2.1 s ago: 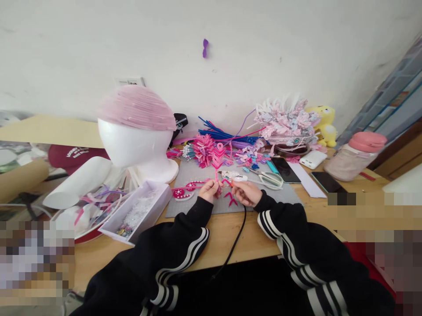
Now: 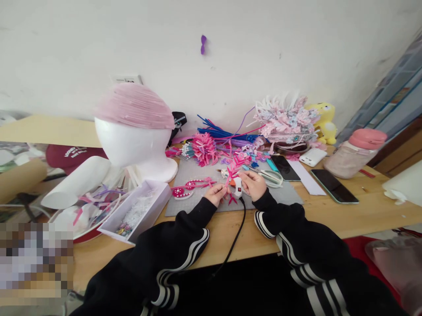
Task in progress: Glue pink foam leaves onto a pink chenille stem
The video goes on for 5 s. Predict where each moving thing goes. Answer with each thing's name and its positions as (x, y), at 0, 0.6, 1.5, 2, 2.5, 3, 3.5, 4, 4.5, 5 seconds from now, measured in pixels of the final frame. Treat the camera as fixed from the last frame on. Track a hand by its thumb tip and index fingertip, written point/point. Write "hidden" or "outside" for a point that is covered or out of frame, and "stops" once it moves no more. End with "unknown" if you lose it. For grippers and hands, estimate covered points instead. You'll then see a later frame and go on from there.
pink chenille stem with foam leaves: (233, 170) (234, 170) (231, 168) (236, 168) (236, 169) (202, 159) (206, 159) (212, 162) (225, 164) (235, 167)
left hand: (230, 187)/(229, 193) (232, 190)/(231, 196) (230, 187)/(228, 193) (232, 189)/(231, 195) (231, 187)/(230, 194) (208, 172)/(209, 178) (215, 175)/(216, 180) (220, 178)/(222, 180) (226, 183)/(225, 189) (231, 190)/(229, 196)
right hand: (238, 173)/(239, 178) (236, 175)/(239, 181) (235, 175)/(235, 181) (234, 177)/(236, 181) (235, 176)/(237, 180) (215, 197)/(212, 195) (221, 187)/(217, 187) (226, 184)/(223, 190) (230, 176)/(231, 178) (231, 179)/(232, 182)

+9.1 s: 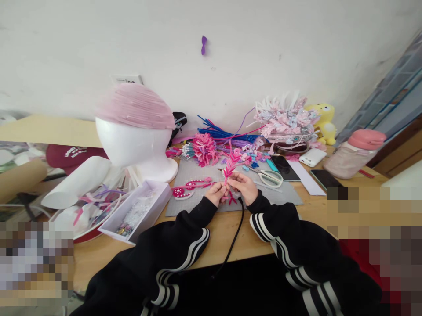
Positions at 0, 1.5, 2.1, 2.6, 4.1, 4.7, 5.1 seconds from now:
pink chenille stem with foam leaves: (230, 166) (207, 163) (209, 162) (211, 162) (210, 161) (214, 162) (205, 163)
white hot glue gun: (233, 176) (239, 168) (238, 172) (236, 175) (230, 182) stops
left hand: (229, 186)/(227, 189) (211, 177)/(212, 180) (212, 176)/(214, 181) (212, 176)/(214, 181) (216, 176)/(216, 181) (219, 178)/(218, 182) (215, 177)/(214, 181)
right hand: (228, 181)/(229, 178) (237, 176)/(243, 183) (235, 177)/(235, 185) (232, 180)/(235, 189) (234, 178)/(241, 191) (220, 193)/(219, 191) (220, 194)/(220, 194)

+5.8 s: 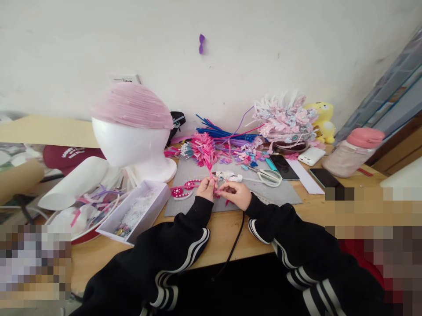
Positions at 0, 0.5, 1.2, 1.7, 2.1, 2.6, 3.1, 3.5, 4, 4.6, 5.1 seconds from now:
pink chenille stem with foam leaves: (209, 161) (209, 161) (222, 164) (227, 170) (229, 169) (229, 169) (229, 167) (228, 166) (227, 166) (228, 165) (233, 169)
left hand: (217, 177)/(216, 180) (216, 176)/(216, 180) (220, 179)/(219, 185) (224, 183)/(223, 189) (226, 184)/(223, 190) (226, 184)/(224, 190) (228, 186)/(227, 191) (228, 185)/(228, 190) (228, 184)/(228, 188) (230, 185)/(231, 190) (225, 181)/(223, 185)
right hand: (217, 194)/(218, 192) (218, 193)/(219, 193) (229, 179)/(228, 180) (229, 179)/(228, 179) (229, 178)/(227, 179) (228, 179)/(226, 181) (229, 178)/(228, 179) (230, 177)/(228, 180) (228, 178)/(228, 180) (226, 184)/(229, 186) (228, 183)/(230, 185)

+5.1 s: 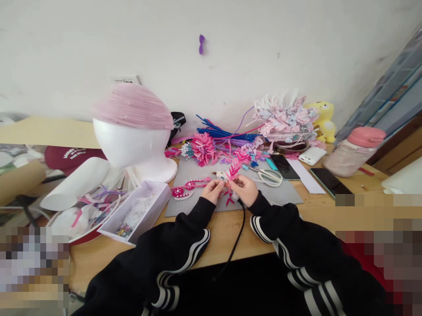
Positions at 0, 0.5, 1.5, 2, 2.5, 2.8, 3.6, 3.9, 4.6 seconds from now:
pink chenille stem with foam leaves: (233, 169) (232, 165) (219, 169) (220, 170) (220, 170) (219, 169) (215, 169) (216, 169) (227, 164)
left hand: (226, 181)/(224, 185) (222, 180)/(221, 187) (226, 182)/(224, 190) (227, 185)/(222, 192) (224, 181)/(220, 190) (225, 182)/(222, 188) (227, 182)/(219, 187) (227, 182)/(219, 186) (234, 188)/(230, 194)

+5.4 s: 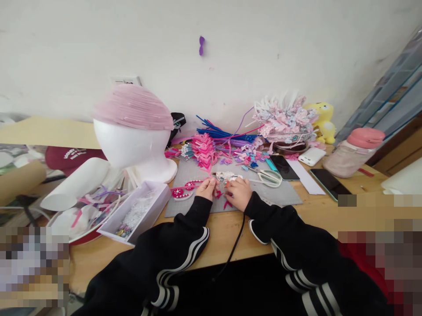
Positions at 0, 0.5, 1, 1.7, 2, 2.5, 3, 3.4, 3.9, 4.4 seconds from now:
pink chenille stem with foam leaves: (207, 163) (214, 164) (221, 164) (210, 162) stops
white hot glue gun: (229, 177) (229, 177) (229, 177) (229, 177) (232, 181) (236, 174) (242, 172) (235, 175) stops
dark pink V-shaped foam leaf: (228, 194) (226, 185) (225, 185) (223, 183) (222, 193) stops
left hand: (217, 177)/(219, 184) (223, 181)/(225, 184) (226, 185)/(226, 188) (221, 180)/(222, 186) (222, 181)/(223, 187) (217, 178)/(214, 187) (211, 177)/(212, 184) stops
right hand: (225, 195)/(227, 197) (229, 182)/(228, 178) (227, 183)/(230, 182) (228, 182)/(231, 189) (230, 187)/(243, 194) (235, 179)/(240, 186) (241, 173)/(237, 179) (234, 182)/(231, 188) (232, 184)/(234, 189) (232, 185)/(234, 190)

